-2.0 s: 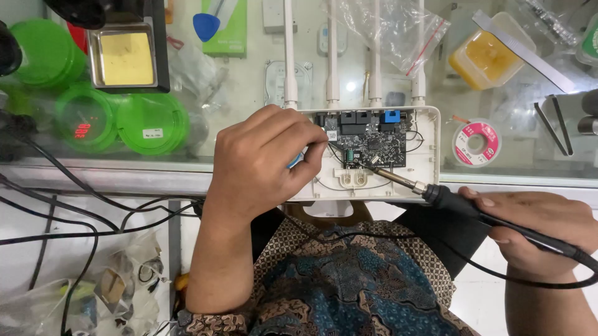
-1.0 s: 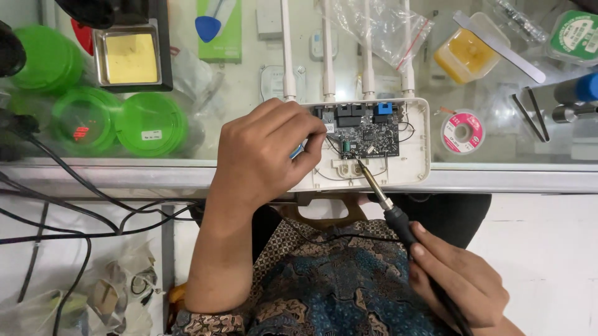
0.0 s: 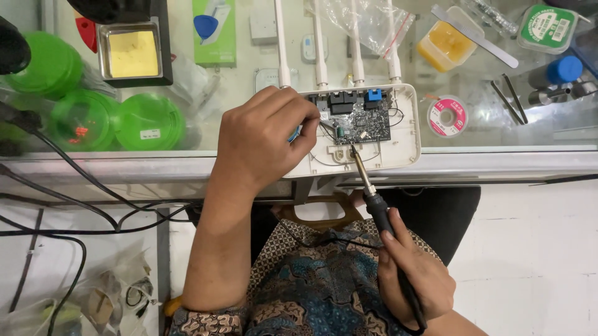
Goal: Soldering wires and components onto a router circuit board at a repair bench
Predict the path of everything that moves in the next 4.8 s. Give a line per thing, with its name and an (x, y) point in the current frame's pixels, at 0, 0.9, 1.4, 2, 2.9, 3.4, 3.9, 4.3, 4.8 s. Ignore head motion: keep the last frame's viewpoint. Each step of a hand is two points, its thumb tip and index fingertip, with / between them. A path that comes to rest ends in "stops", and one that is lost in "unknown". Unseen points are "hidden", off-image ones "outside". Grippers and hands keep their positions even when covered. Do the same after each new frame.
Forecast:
right hand: (388, 244)/(386, 229) (393, 234)/(387, 230) (399, 238)/(390, 228) (400, 241)/(394, 232) (397, 242)/(396, 233) (389, 245)/(391, 233) (397, 249)/(397, 239) (392, 243)/(393, 229) (389, 248)/(384, 231)

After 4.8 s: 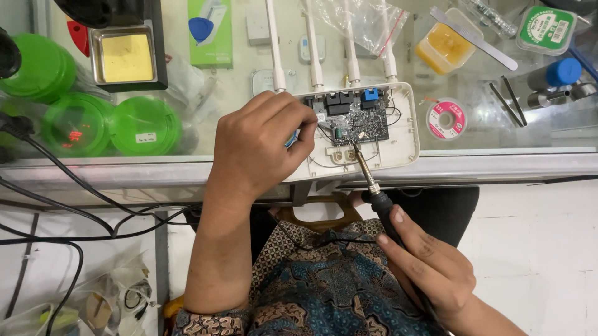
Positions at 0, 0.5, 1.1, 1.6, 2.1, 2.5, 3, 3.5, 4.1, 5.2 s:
black-handled soldering iron: (387, 214) (389, 213) (396, 217) (504, 177) (548, 62) (489, 101) (483, 131) (459, 143) (452, 143) (448, 143)
small blue solder wire spool: (292, 139) (292, 139) (291, 140) (282, 131) (251, 115) (263, 120) (276, 97) (306, 155) hidden hidden
left hand: (307, 115)/(308, 123) (307, 115)/(308, 124) (306, 114)/(307, 125) (307, 103)/(305, 114) (273, 86)/(277, 92) (275, 92)/(288, 89) (301, 66)/(298, 75) (332, 126)/(327, 130) (340, 127)/(335, 135) (342, 116)/(342, 133)
right hand: (388, 254)/(383, 236) (392, 257)/(379, 238) (405, 261)/(388, 244) (551, 217)/(554, 199) (575, 88)/(551, 58) (542, 127)/(519, 99) (537, 154)/(516, 130) (514, 159)/(490, 136) (498, 137)/(484, 132) (490, 137)/(477, 131)

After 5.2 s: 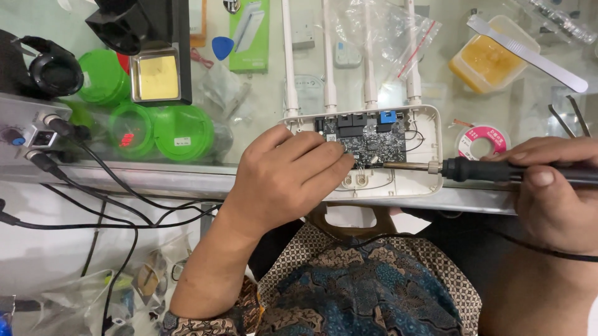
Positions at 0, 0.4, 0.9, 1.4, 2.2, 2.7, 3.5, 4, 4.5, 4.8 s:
black-handled soldering iron: (484, 171) (475, 178) (474, 176) (473, 176) (412, 251) (404, 250) (396, 253) (379, 255) (376, 253) (385, 247)
small blue solder wire spool: hidden hidden (287, 171) (288, 165) (281, 156) (284, 155) (285, 156) hidden hidden hidden
left hand: (344, 144)/(343, 161) (337, 144)/(334, 154) (318, 136)/(314, 140) (313, 131)/(312, 137) (290, 119)/(295, 129) (292, 118)/(296, 126) (291, 118)/(296, 128) (289, 123)/(293, 137) stops
right hand: (537, 171)/(524, 159) (521, 183)/(511, 168) (519, 181)/(509, 165) (517, 180)/(508, 166) (415, 294)/(418, 279) (406, 285)/(409, 272) (395, 290)/(398, 276) (371, 285)/(371, 273) (373, 284)/(371, 272) (383, 284)/(386, 266)

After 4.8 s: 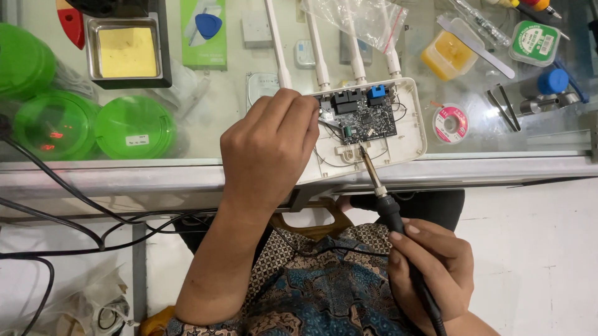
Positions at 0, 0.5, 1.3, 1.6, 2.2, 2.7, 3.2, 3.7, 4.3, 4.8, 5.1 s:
left hand: (300, 101)/(308, 116) (309, 97)/(312, 111) (315, 91)/(317, 100) (315, 90)/(317, 101) (311, 92)/(317, 100) stops
right hand: (398, 252)/(398, 235) (391, 244)/(391, 232) (383, 242)/(380, 235) (393, 242)/(395, 229) (391, 236)/(395, 224) (393, 240)/(394, 231) (392, 242)/(392, 232) (388, 244)/(388, 231) (388, 242)/(388, 232) (392, 241)/(394, 235) (391, 241)/(393, 232)

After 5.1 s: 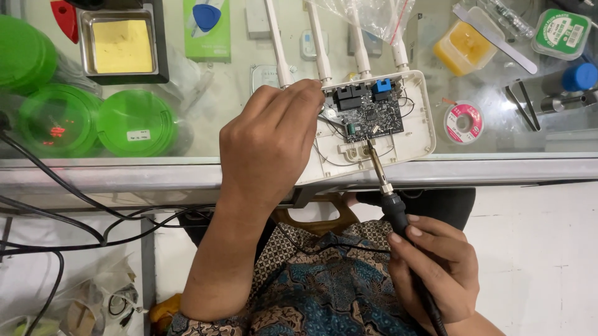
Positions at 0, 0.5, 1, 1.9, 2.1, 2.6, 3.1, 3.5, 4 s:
black-handled soldering iron: (398, 216) (398, 213) (400, 215) (415, 210) (416, 209) (414, 208) (412, 208) (420, 213) (415, 207)
right hand: (394, 246)/(397, 238) (396, 242)/(397, 237) (393, 246)/(390, 239) (418, 236)/(421, 231) (418, 238)/(420, 232) (417, 240)/(414, 226) (416, 242)/(406, 236) (426, 251)/(417, 243) (422, 246)/(410, 232)

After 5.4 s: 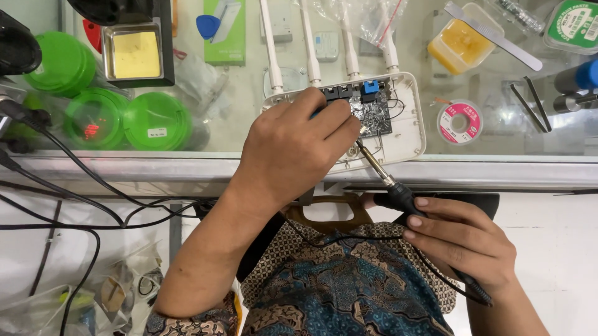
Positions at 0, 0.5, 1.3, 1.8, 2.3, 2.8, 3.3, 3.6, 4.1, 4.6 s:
black-handled soldering iron: (412, 205) (414, 213) (401, 194) (401, 196) (390, 204) (387, 204) (392, 202) (392, 204) (391, 200) (395, 199)
small blue solder wire spool: (318, 111) (324, 111) (263, 130) (260, 123) stops
left hand: (328, 103)/(340, 129) (335, 103)/(335, 139) (285, 100)/(285, 105) (277, 97)/(278, 103) stops
right hand: (405, 236)/(405, 232) (414, 246)/(410, 242) (409, 231)/(405, 223) (403, 228)/(413, 218) (386, 234)/(398, 225) (390, 234)/(389, 226) (393, 231)/(396, 224) (394, 235)/(397, 227) (393, 230)/(396, 224) (395, 225)/(400, 222)

